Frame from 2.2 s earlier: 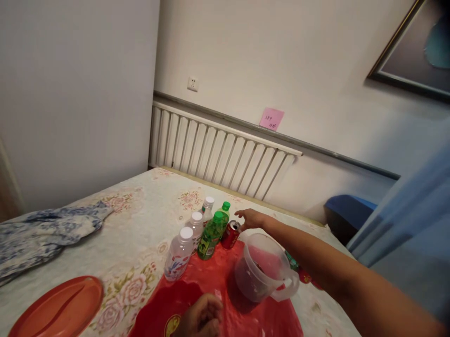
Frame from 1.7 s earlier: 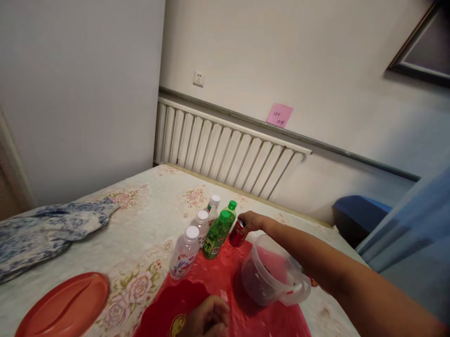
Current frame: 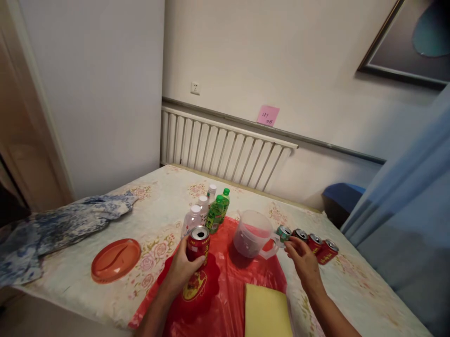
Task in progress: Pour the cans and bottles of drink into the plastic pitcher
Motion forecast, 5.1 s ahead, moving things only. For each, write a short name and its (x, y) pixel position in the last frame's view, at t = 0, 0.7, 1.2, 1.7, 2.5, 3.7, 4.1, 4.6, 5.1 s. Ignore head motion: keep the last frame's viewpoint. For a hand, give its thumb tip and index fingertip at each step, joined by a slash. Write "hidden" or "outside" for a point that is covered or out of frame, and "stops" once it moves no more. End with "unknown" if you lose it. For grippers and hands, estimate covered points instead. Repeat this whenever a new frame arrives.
red drink can: (209, 260) (197, 248) (200, 251) (201, 253) stops
clear plastic pitcher: (252, 237) (249, 235) (252, 228) (246, 252) (239, 259) hidden (233, 254) stops
right hand: (284, 242)/(286, 238) (268, 234)/(273, 245) (272, 223)/(277, 234) (264, 233)/(274, 244) (249, 237)/(263, 244) unknown

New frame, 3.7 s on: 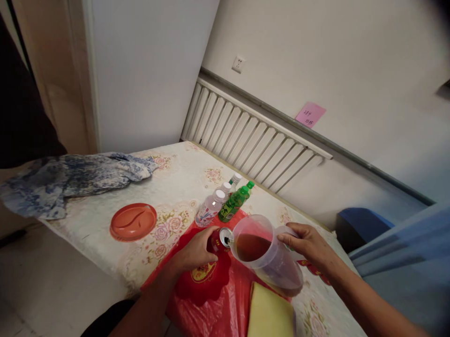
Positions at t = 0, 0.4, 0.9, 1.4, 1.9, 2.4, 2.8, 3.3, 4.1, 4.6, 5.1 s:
clear plastic pitcher: hidden (266, 253) (266, 253) (266, 253) (266, 253) (266, 252) (266, 253) (266, 253) (265, 253) (260, 247) (266, 230)

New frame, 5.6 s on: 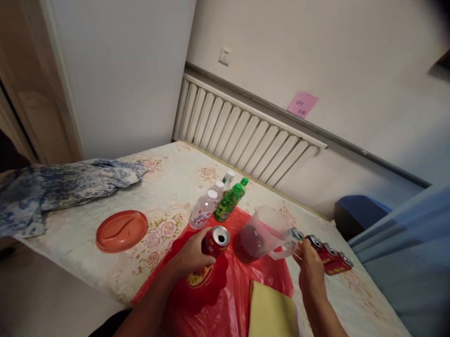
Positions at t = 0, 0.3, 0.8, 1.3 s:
red drink can: (215, 242) (217, 247) (252, 280) (318, 334)
left hand: (212, 261)/(220, 232) (213, 265)/(220, 235) (252, 304)/(253, 261) outside/(322, 315)
right hand: (304, 241)/(297, 246) (277, 276)/(279, 269) (276, 324)/(277, 292) outside/(314, 311)

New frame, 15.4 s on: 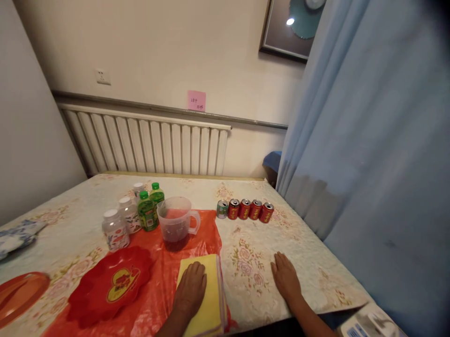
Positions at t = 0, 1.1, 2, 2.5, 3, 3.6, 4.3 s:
left hand: (202, 274)/(205, 274) (203, 274)/(206, 272) (204, 275)/(205, 268) (203, 275)/(205, 269) (204, 275)/(205, 268) (203, 275)/(205, 269) (189, 283)/(197, 275)
right hand: (273, 263)/(274, 255) (257, 248)/(259, 239) (233, 233)/(235, 225) (235, 228)/(236, 226) (239, 226)/(235, 227) (234, 232)/(235, 224) (239, 265)/(238, 255)

